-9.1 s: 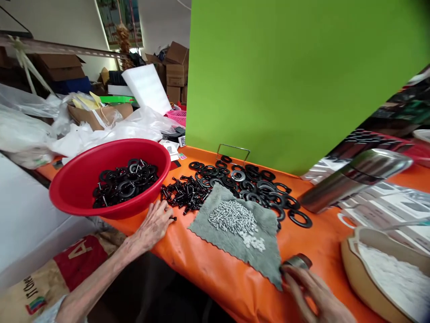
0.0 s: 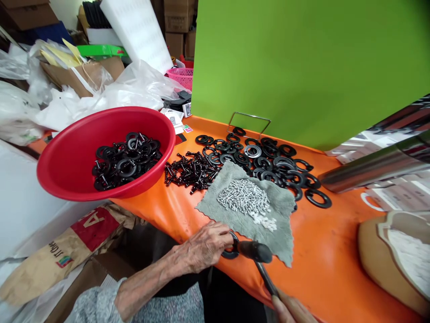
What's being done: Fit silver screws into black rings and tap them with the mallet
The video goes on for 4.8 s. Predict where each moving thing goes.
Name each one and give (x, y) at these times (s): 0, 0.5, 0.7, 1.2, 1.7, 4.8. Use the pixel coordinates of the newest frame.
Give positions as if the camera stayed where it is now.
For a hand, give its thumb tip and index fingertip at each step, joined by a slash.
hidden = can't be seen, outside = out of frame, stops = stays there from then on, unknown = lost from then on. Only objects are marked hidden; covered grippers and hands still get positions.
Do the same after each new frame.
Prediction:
black plastic ring: (230, 245) (231, 244) (231, 245) (213, 236) (212, 235) (222, 238)
left hand: (228, 240)/(232, 254) (230, 243)/(232, 251) (229, 243)/(234, 250) (209, 231)/(214, 237) (211, 229)/(211, 239) (228, 242)/(232, 240)

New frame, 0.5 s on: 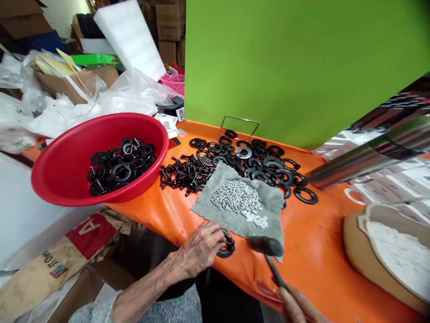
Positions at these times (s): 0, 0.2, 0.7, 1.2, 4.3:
black plastic ring: (225, 243) (225, 244) (207, 236) (206, 235) (216, 238)
left hand: (224, 242)/(226, 250) (223, 242)/(228, 249) (203, 231)/(208, 237) (205, 228)/(205, 238) (223, 241)/(226, 239)

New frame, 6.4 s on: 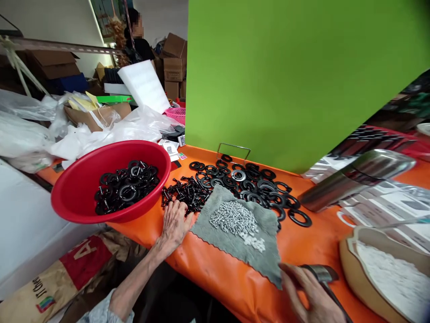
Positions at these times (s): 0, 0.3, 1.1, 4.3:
short black pin: hidden hidden (213, 253) (244, 278)
left hand: (191, 214)/(190, 214) (189, 216)/(191, 218) (215, 251)/(220, 259) (229, 287)/(231, 259)
right hand: (278, 271)/(273, 264) (245, 243)/(245, 244) (237, 255)/(236, 252) (254, 278)/(251, 285)

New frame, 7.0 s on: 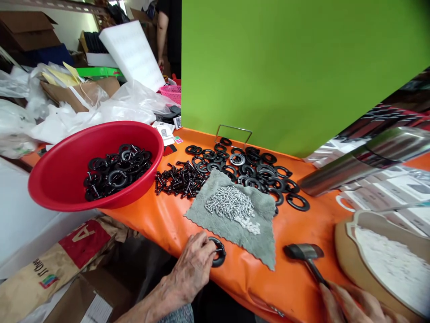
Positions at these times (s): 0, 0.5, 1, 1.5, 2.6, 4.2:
black plastic ring: (216, 252) (216, 251) (215, 254) (214, 253) (200, 276) (176, 306)
left hand: (210, 252)/(216, 260) (209, 252)/(216, 257) (210, 249)/(211, 256) (214, 249)/(212, 256) (199, 272)/(199, 277) (179, 298)/(182, 300)

